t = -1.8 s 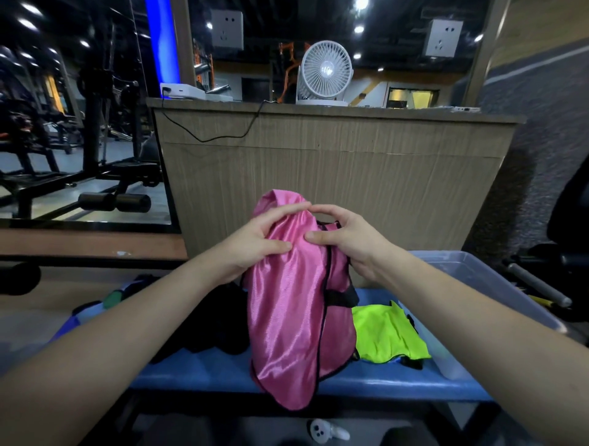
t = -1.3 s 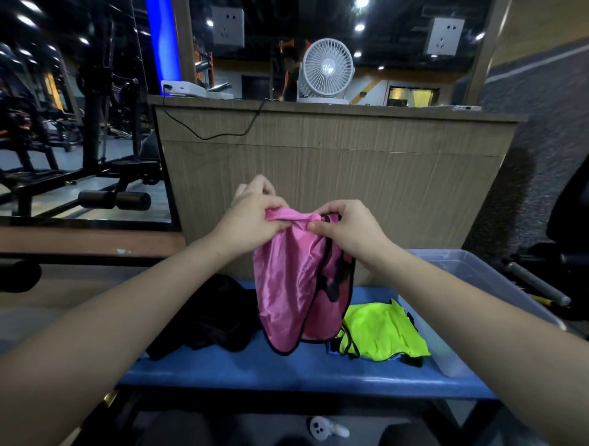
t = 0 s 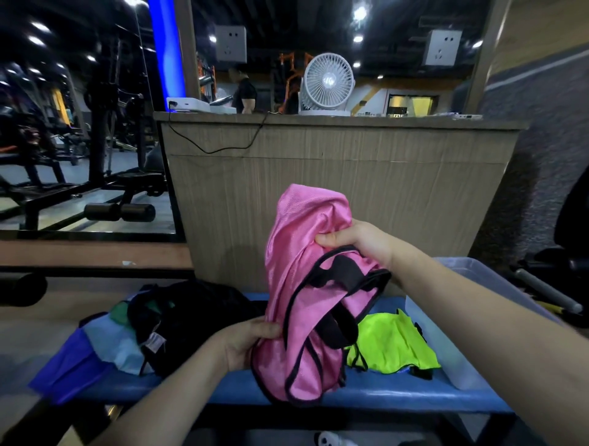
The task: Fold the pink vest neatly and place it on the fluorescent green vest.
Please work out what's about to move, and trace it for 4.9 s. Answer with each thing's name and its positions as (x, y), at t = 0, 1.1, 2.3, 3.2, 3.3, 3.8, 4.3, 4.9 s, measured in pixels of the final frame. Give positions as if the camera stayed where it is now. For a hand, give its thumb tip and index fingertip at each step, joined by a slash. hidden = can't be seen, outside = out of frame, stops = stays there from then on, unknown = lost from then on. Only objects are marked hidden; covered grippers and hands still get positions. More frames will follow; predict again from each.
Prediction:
pink vest with black trim: (311, 294) (298, 354) (275, 360) (292, 367) (290, 367) (281, 358) (369, 324) (373, 333)
left hand: (281, 357)/(300, 337) (263, 351)/(244, 329) (265, 367)/(254, 326) (275, 352)/(248, 330) (286, 362)/(258, 319) (272, 345)/(273, 337) (355, 318)/(357, 315) (356, 319)/(329, 296)
right hand: (317, 246)/(306, 243) (328, 347)/(340, 350) (278, 372)/(304, 375) (311, 352)/(294, 342) (306, 350)/(289, 341) (294, 368)/(294, 361) (379, 309)/(385, 297) (388, 307)/(397, 296)

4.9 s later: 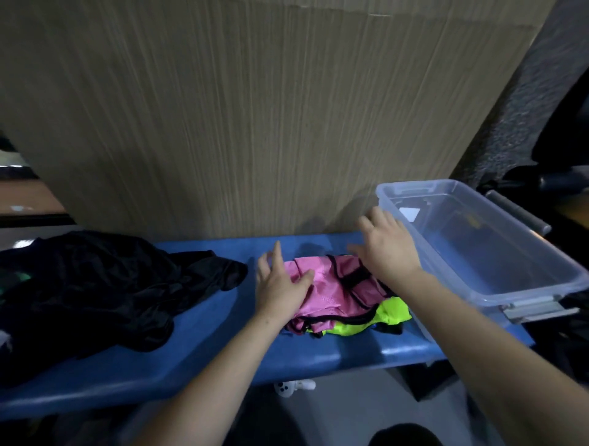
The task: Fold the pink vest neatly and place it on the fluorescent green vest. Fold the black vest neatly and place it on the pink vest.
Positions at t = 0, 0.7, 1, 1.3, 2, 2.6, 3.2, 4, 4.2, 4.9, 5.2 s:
pink vest with black trim: (333, 292) (273, 327) stops
black vest with white tag: (97, 294) (97, 294) (97, 294) (97, 294) (97, 294) (97, 294) (85, 284) (94, 286) (77, 290) (23, 301) (16, 317)
left hand: (311, 271)/(276, 243) (337, 300)/(321, 266) (342, 305)/(325, 273) (337, 297)/(323, 267) (143, 334)/(155, 327) outside/(12, 344) (4, 354)/outside outside outside outside outside
right hand: (353, 252)/(366, 237) (337, 288)/(339, 263) (338, 292)/(344, 267) (337, 282)/(349, 277) (241, 304)/(244, 297) (88, 331)/(89, 322) (79, 322)/(74, 297) (13, 342)/(14, 303) outside (30, 348)/(39, 299) (88, 298)/(80, 272)

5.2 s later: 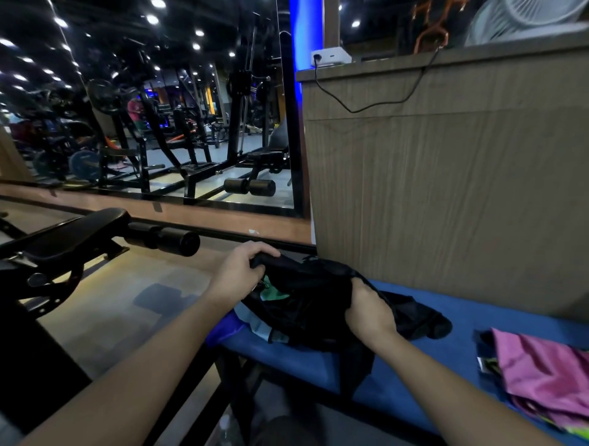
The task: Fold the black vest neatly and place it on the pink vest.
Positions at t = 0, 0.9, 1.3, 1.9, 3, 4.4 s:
black vest with white tag: (327, 303) (353, 324) (371, 323) (413, 332) (417, 311) (422, 348)
left hand: (259, 268)/(279, 252) (329, 281)/(338, 257) (332, 321)/(319, 293) (381, 319)/(358, 295) (358, 234)/(360, 226) (429, 233)/(442, 253)
right hand: (356, 305)/(350, 286) (349, 261)/(328, 278) (383, 276)/(378, 273) (465, 275)/(437, 276) (503, 218)/(496, 192) (425, 255)/(435, 248)

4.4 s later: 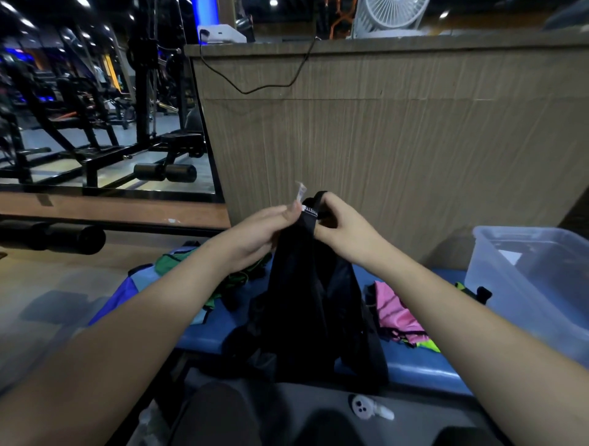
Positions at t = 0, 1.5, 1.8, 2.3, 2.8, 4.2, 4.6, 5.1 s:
black vest with white tag: (308, 303) (289, 256) (301, 209) (326, 222) (320, 256) (333, 262) (332, 250) (331, 252)
left hand: (300, 204)/(316, 221) (259, 129)/(267, 131) (241, 21)/(252, 12) outside (242, 63)/(243, 49) (375, 63)/(383, 63) (337, 76)/(340, 22) (330, 48)/(338, 12)
right hand: (302, 224)/(310, 217) (381, 168)/(360, 166) (438, 66)/(421, 54) (431, 41)/(425, 34) (474, 93)/(443, 108) (373, 69)/(356, 61) (356, 62)/(378, 1) (351, 34)/(331, 39)

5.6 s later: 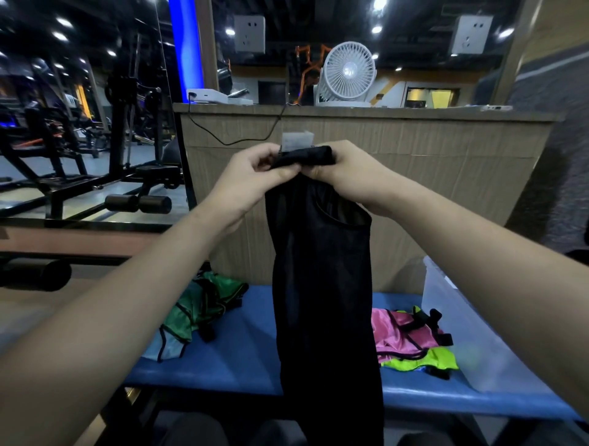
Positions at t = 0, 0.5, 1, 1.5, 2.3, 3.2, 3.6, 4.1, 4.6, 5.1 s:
black vest with white tag: (327, 303) (321, 277) (321, 294) (341, 292) (332, 248) (322, 254) (315, 270) (301, 285) (307, 293) (306, 283)
left hand: (295, 171)/(294, 159) (320, 329)/(319, 295) (321, 346)/(315, 333) (329, 394)/(328, 365) (333, 353)/(326, 333) (304, 272)/(311, 278) (300, 249)/(306, 253) (272, 229)/(309, 255) (269, 270)/(281, 302) (268, 295)/(286, 301)
right hand: (305, 169)/(295, 168) (326, 134)/(316, 128) (323, 160)/(313, 154) (346, 144)/(336, 136) (334, 92)/(323, 88) (340, 183)/(331, 170) (327, 227)/(321, 224) (301, 295)/(305, 259) (325, 254)/(310, 237) (346, 252)/(340, 238)

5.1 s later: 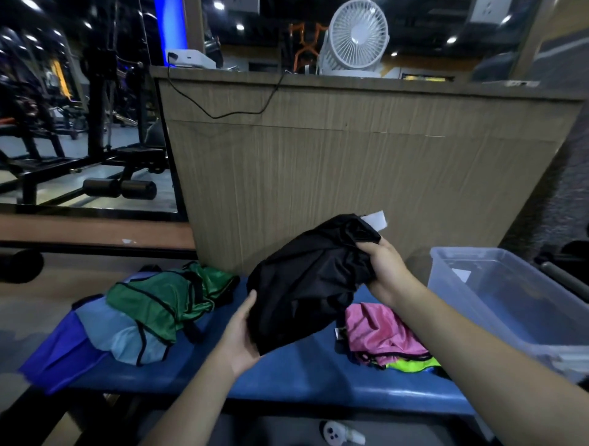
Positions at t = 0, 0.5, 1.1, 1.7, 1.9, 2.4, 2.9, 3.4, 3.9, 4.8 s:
black vest with white tag: (308, 280) (306, 345) (280, 344) (281, 345) (303, 338) (404, 319) (399, 330) stops
left hand: (264, 294)/(284, 300) (272, 338)/(272, 333) (243, 314)/(273, 324) (272, 338)/(275, 333) (291, 326)/(295, 321) (400, 333)/(389, 317) (371, 314)/(369, 302) (389, 331)/(386, 312) (390, 333)/(384, 313) (358, 318)/(357, 306)
right hand: (355, 246)/(347, 230) (343, 326)/(345, 324) (253, 339)/(275, 317) (293, 343)/(306, 329) (317, 341)/(327, 320) (409, 286)/(388, 280) (402, 306)/(390, 296) (401, 332)/(404, 314) (405, 331)/(404, 314) (393, 313)/(389, 301)

